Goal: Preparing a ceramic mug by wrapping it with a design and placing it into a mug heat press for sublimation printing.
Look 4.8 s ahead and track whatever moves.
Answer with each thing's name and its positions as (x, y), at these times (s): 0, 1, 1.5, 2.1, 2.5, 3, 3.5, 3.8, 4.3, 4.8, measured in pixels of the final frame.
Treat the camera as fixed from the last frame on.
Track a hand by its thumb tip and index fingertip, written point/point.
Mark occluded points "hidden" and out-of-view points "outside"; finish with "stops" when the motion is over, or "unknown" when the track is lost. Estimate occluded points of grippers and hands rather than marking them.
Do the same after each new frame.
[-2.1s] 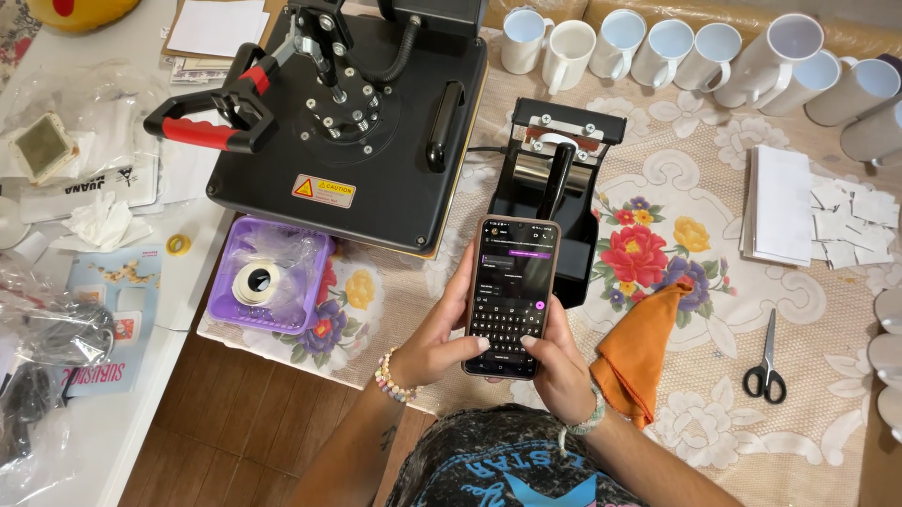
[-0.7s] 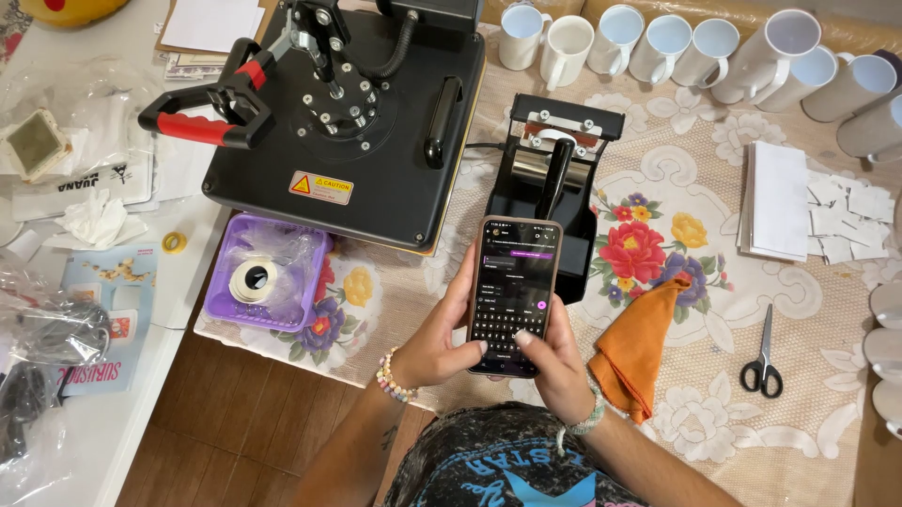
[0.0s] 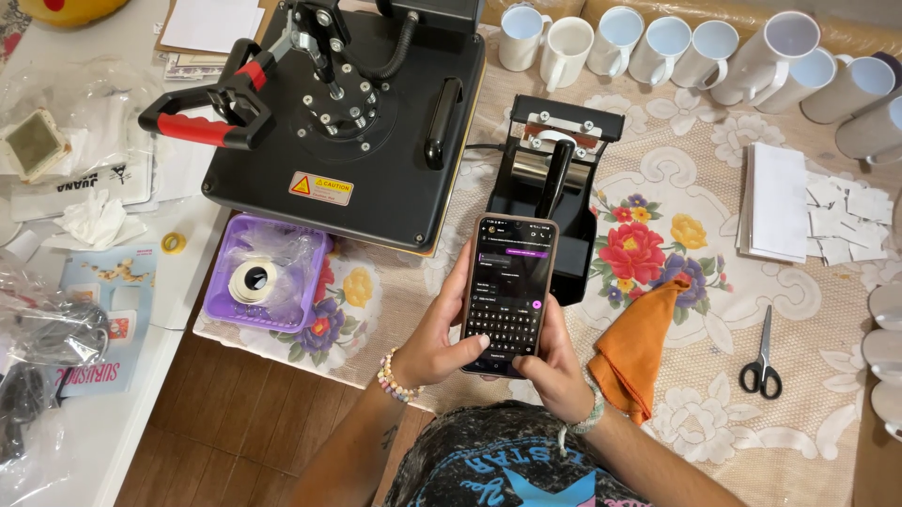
right hand: (514, 357)/(520, 287) (508, 350)/(518, 291) (522, 357)/(520, 291) (511, 343)/(520, 289) (509, 340)/(519, 290) (508, 340)/(518, 286) (526, 352)/(520, 285) (517, 353)/(520, 286) (516, 344)/(526, 285) (526, 342)/(520, 290)

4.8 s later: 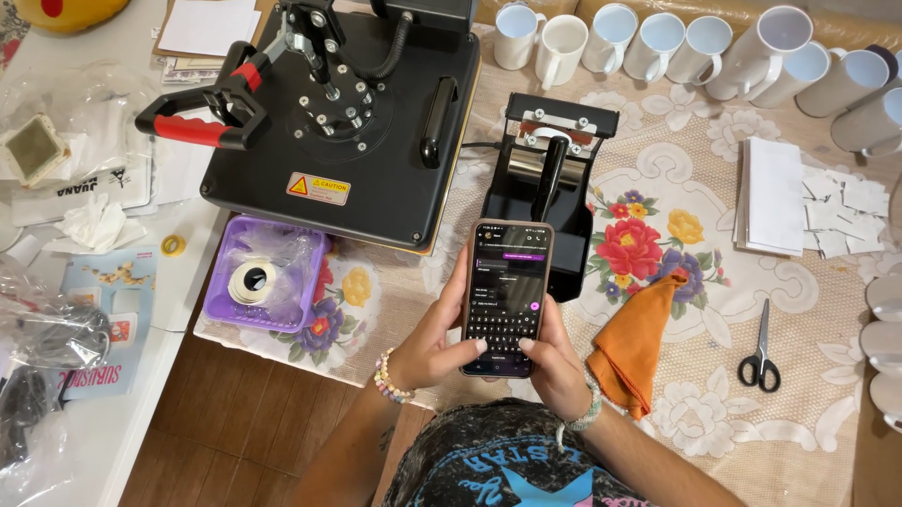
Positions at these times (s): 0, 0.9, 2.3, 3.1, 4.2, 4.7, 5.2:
black smartphone: (507, 297) (508, 299) (498, 296) (486, 300) (446, 320) (370, 299) (370, 285)
left hand: (488, 340)/(469, 244) (479, 360)/(470, 245) (475, 350)/(459, 245) (466, 356)/(447, 253) (477, 352)/(432, 284) (385, 326)/(343, 281) (396, 308)/(370, 278)
right hand: (523, 340)/(517, 288) (519, 356)/(517, 292) (481, 377)/(501, 285) (475, 377)/(495, 286) (475, 386)/(460, 312) (576, 347)/(577, 312) (622, 324)/(669, 311)

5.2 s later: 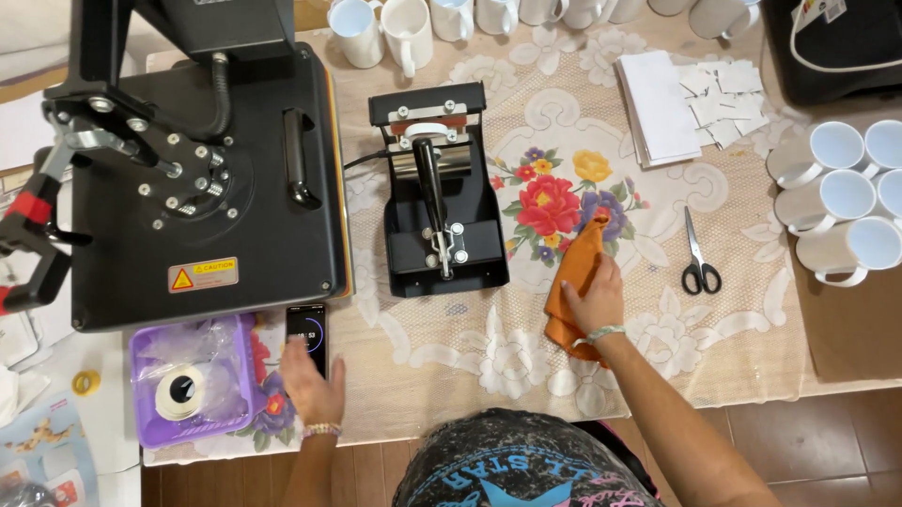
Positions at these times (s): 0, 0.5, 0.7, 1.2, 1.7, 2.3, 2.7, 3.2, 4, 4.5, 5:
orange cloth: (579, 289) (584, 293) (604, 290) (585, 270) (578, 269) stops
left hand: (343, 355)/(304, 337) (429, 133)/(394, 119) (415, 121)/(422, 135) (410, 134)/(409, 142) (420, 137)/(420, 146) (422, 139)/(422, 148) (422, 141)/(420, 150) (427, 153)/(434, 156) (420, 148)/(413, 155) stops
right hand: (564, 282)/(601, 252) (567, 290)/(585, 246) (598, 275)/(608, 247) (600, 249)/(619, 215) (566, 297)/(590, 250) (576, 285)/(592, 251) (581, 280)/(585, 252) stops

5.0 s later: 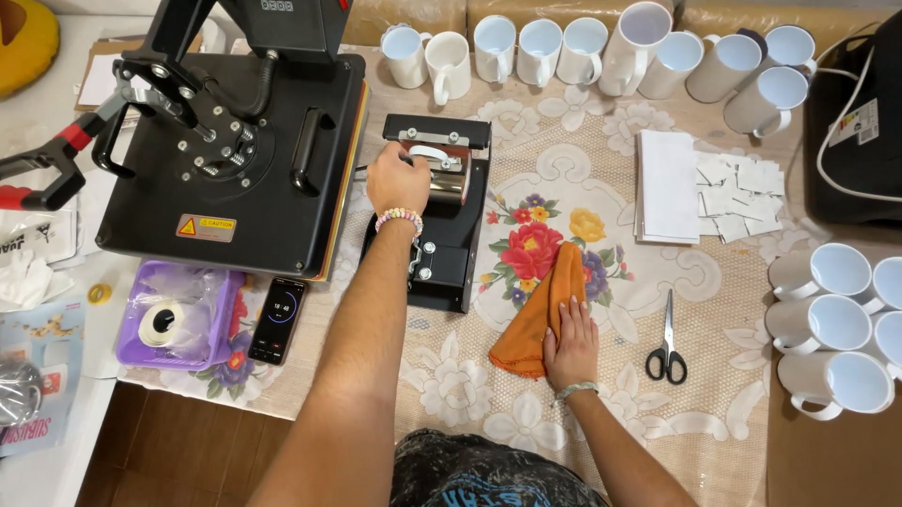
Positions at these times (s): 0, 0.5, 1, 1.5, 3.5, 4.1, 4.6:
right hand: (548, 330)/(560, 304) (549, 329)/(560, 304) (548, 329)/(560, 303) (549, 330)/(561, 304) outside (522, 310)/(559, 276) (561, 300)/(569, 291)

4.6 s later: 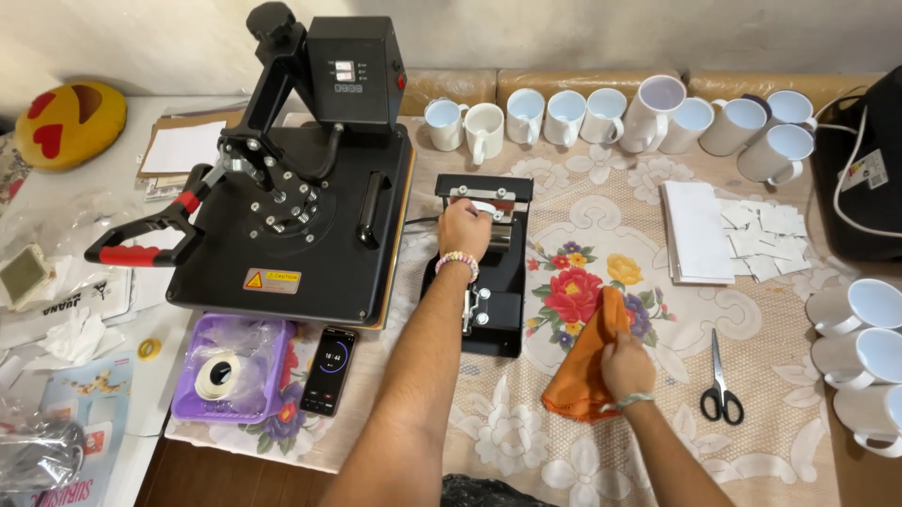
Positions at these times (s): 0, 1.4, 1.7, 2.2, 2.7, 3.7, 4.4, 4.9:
orange cloth: (589, 363) (517, 328) stops
right hand: (608, 345)/(614, 336) (515, 306)/(533, 300) (520, 302)/(535, 287) (520, 298)/(534, 281) (520, 286)/(535, 280) (520, 281)/(532, 285) (520, 276)/(530, 283) (521, 279)/(542, 269)

